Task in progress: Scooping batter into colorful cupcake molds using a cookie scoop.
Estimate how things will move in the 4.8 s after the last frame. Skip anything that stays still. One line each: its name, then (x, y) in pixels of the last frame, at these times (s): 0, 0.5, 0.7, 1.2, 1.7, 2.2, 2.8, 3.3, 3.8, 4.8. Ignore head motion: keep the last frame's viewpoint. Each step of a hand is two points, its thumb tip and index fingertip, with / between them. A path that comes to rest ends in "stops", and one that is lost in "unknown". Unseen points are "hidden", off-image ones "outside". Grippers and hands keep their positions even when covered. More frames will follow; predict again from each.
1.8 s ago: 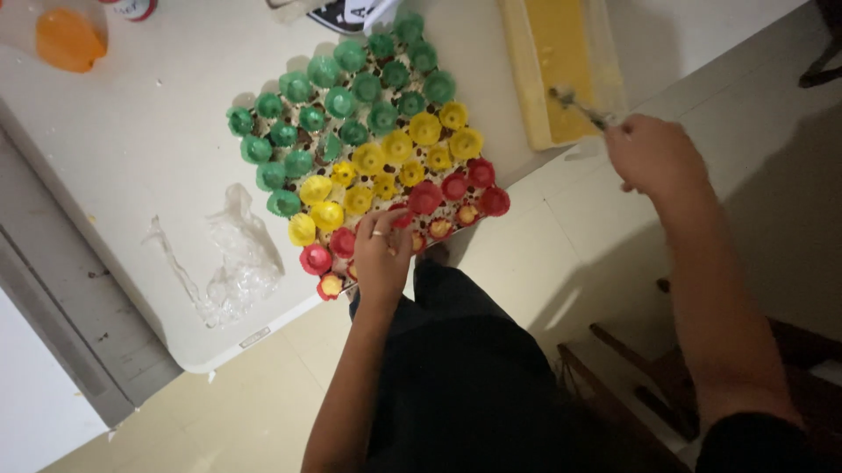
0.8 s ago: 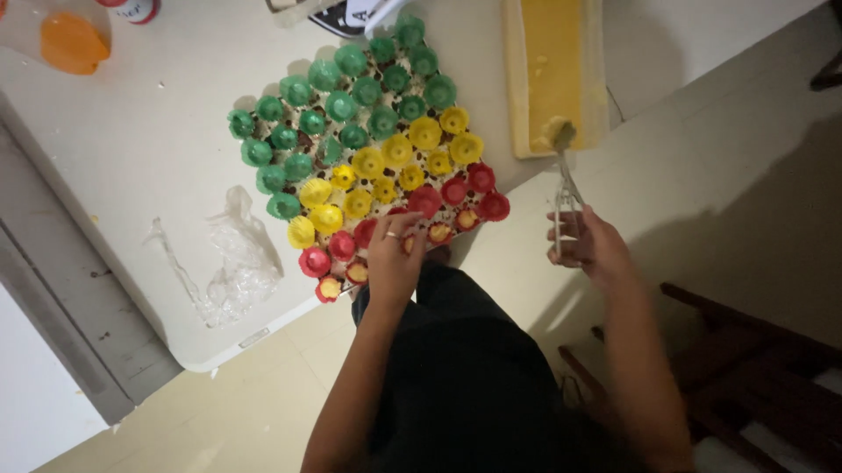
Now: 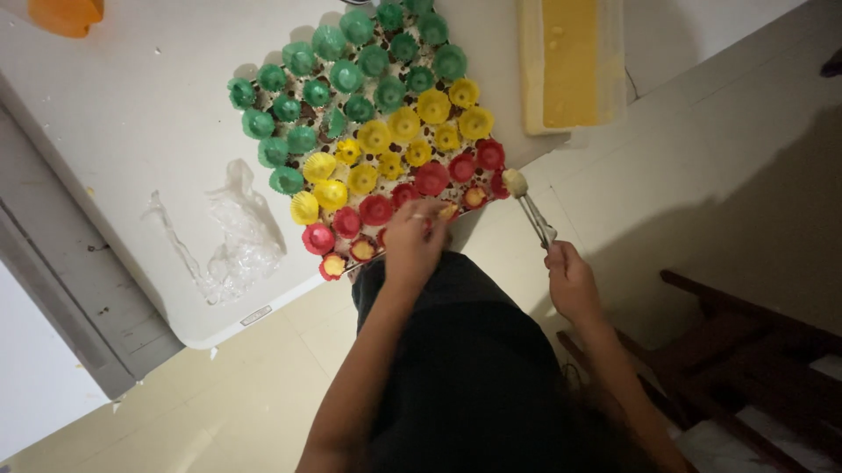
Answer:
metal cookie scoop: (537, 221) (535, 220) (537, 218) (536, 218) (535, 222) (541, 223) (545, 222) (544, 217) (619, 96) (615, 138)
left hand: (441, 219)/(441, 206) (494, 186)/(492, 171) (490, 185)/(493, 169) (487, 185)/(492, 175) (486, 187)/(482, 184) (488, 181)/(480, 179) (489, 183)/(482, 182) (479, 187)/(469, 176) (393, 225)/(387, 214) (398, 223)/(396, 211)
right hand: (554, 245)/(546, 254) (550, 243)/(542, 253) (550, 242)/(543, 253) (548, 242)/(550, 250) (545, 245)/(549, 256) (557, 246)/(549, 263) (560, 246)/(552, 262) (561, 242)/(549, 256) (633, 116)/(644, 91) (653, 142)/(630, 144)

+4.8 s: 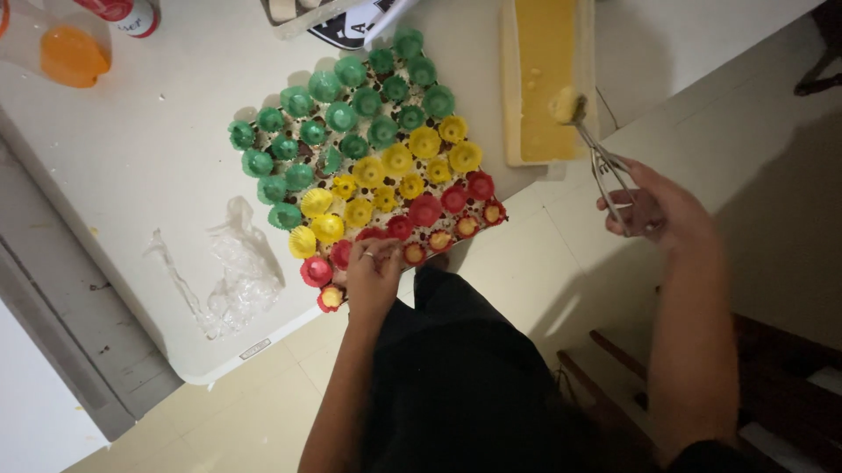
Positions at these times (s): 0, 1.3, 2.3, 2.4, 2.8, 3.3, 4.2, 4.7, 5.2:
metal cookie scoop: (601, 162) (542, 240) (539, 235) (539, 236) (543, 235) (542, 237) (529, 230) (531, 209) (530, 211)
left hand: (397, 252)/(395, 240) (403, 261)/(402, 247) (401, 264)/(400, 251) (402, 264)/(401, 252) (404, 265)/(402, 252) (402, 264)/(401, 254) (403, 265)/(401, 253) (428, 247)/(426, 236) (484, 194)/(468, 185)
right hand: (637, 165)/(616, 167) (558, 254)/(541, 262) (545, 256)/(541, 262) (544, 255)/(542, 262) (550, 257)/(544, 262) (552, 259)/(544, 262) (546, 249)/(532, 257) (541, 232)/(540, 241) (539, 233)/(538, 244)

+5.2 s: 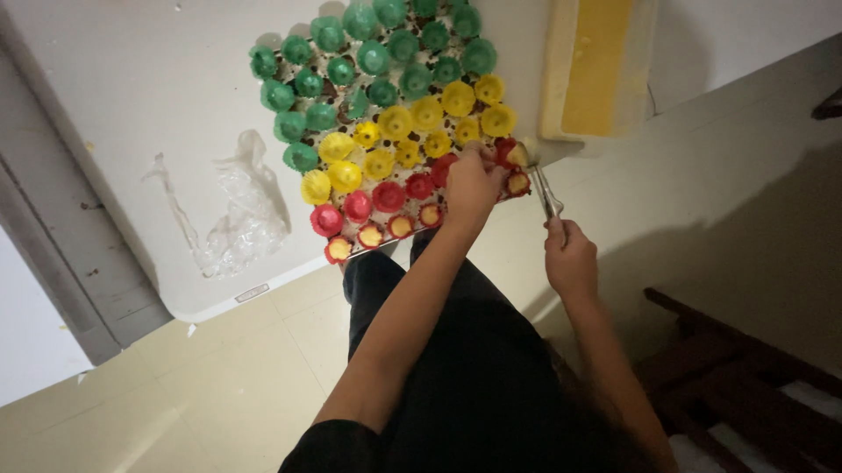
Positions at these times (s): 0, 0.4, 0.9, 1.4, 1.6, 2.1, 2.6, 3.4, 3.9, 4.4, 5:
metal cookie scoop: (545, 194) (541, 192) (538, 191) (538, 192) (543, 192) (533, 191) (535, 186) (544, 184) (575, 190) (605, 125) (623, 143)
left hand: (502, 170)/(487, 158) (496, 162)/(481, 143) (441, 171)/(424, 152) (410, 199)/(402, 186) (409, 201)/(400, 187) (402, 205)/(393, 191) (402, 204)/(393, 193) (392, 204)/(386, 191) stops
right hand: (552, 218)/(547, 230) (549, 218)/(545, 225) (548, 217)/(544, 224) (548, 217)/(553, 219) (550, 220)/(555, 219) (539, 213)/(548, 222) (542, 209)/(553, 213) (554, 213)/(553, 214) (594, 209)/(549, 216) (618, 126)/(621, 162) (659, 145)/(627, 163)

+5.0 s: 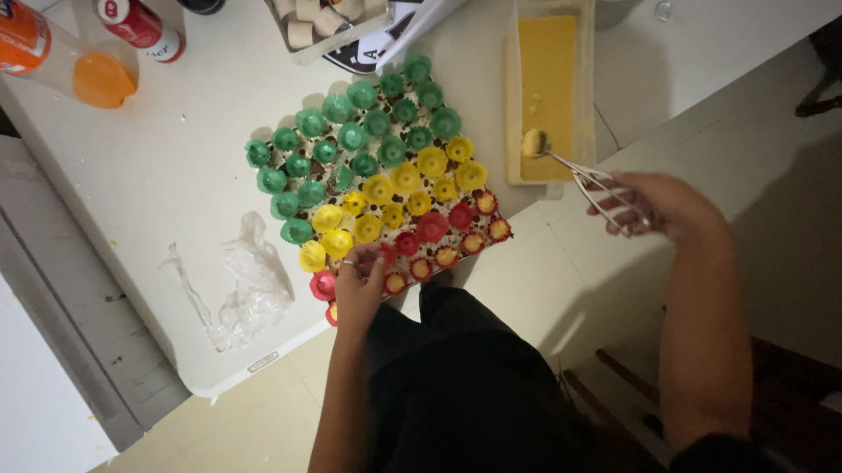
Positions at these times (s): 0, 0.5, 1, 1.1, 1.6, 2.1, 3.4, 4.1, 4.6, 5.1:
metal cookie scoop: (585, 176) (554, 217) (503, 240) (499, 235) (497, 233) (495, 232) (504, 236) (561, 156) (558, 166) (567, 202)
left hand: (381, 260)/(377, 249) (387, 259)/(380, 247) (395, 260)/(389, 248) (394, 261)/(389, 248) (389, 265)/(386, 254) (384, 269)/(382, 257) (423, 240)/(427, 215) (359, 275)/(349, 253) (348, 285)/(340, 261) (350, 283)/(344, 259)
right hand: (617, 174)/(594, 193) (576, 231)/(552, 230) (522, 259)/(514, 247) (515, 259)/(515, 242) (508, 258)/(514, 235) (508, 256)/(512, 235) (519, 257)/(516, 242) (572, 154)/(572, 172) (567, 152)/(562, 167) (592, 213)/(566, 213)

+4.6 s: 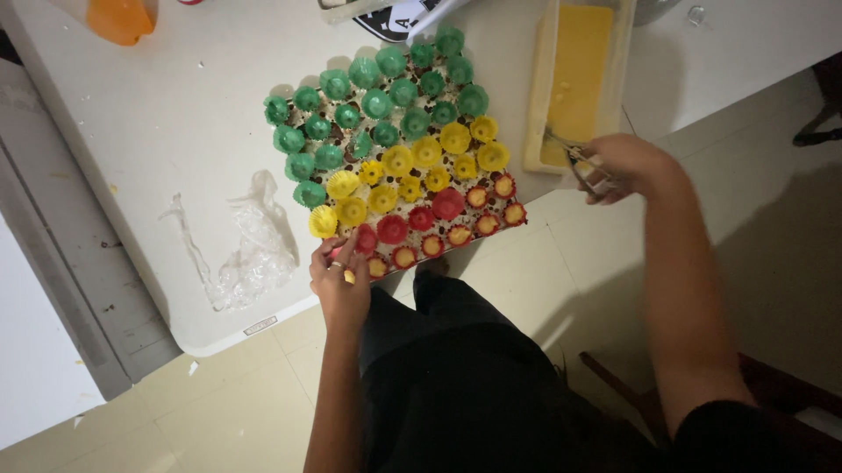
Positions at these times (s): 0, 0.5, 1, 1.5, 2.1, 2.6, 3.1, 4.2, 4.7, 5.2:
metal cookie scoop: (579, 160) (580, 198) (558, 204) (506, 239) (499, 238) (492, 237) (495, 236) (499, 243) (490, 232) (489, 234)
left hand: (360, 257)/(354, 232) (362, 255)/(359, 231) (352, 256)/(349, 233) (343, 254)/(344, 233) (445, 222)/(454, 209) (442, 220)/(453, 207) (442, 224)/(457, 205) (360, 233)/(364, 209) (345, 241)/(350, 217) (348, 240)/(353, 217)
right hand: (590, 147)/(582, 162) (605, 210)/(578, 209) (579, 216)/(553, 214) (515, 266)/(516, 247) (501, 264)/(513, 245) (495, 261)/(507, 245) (504, 260)/(510, 244) (517, 262)/(509, 253) (499, 255)/(506, 241) (497, 257)/(505, 242)

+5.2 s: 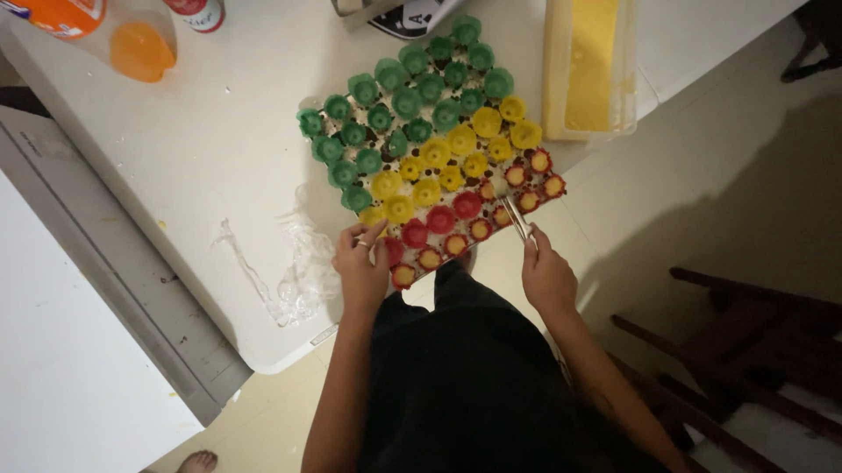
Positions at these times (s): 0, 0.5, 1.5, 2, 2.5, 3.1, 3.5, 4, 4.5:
metal cookie scoop: (518, 221) (521, 231) (533, 218) (539, 216) (538, 215) (605, 175) (587, 126) (588, 150) (571, 186)
left hand: (381, 245)/(384, 222) (414, 230)/(415, 212) (467, 201)/(462, 200) (459, 196)/(453, 197) (455, 197)/(449, 197) (454, 186)/(454, 175) (404, 243)/(398, 224) (361, 252)/(360, 231) (347, 252)/(349, 234)
right hand: (530, 243)/(534, 227) (540, 244)/(529, 239) (558, 234)/(543, 223) (564, 230)/(545, 223) (563, 229)/(544, 221) (639, 187)/(613, 189) (596, 126)/(597, 115) (603, 140)/(587, 150) (587, 197)/(564, 202)

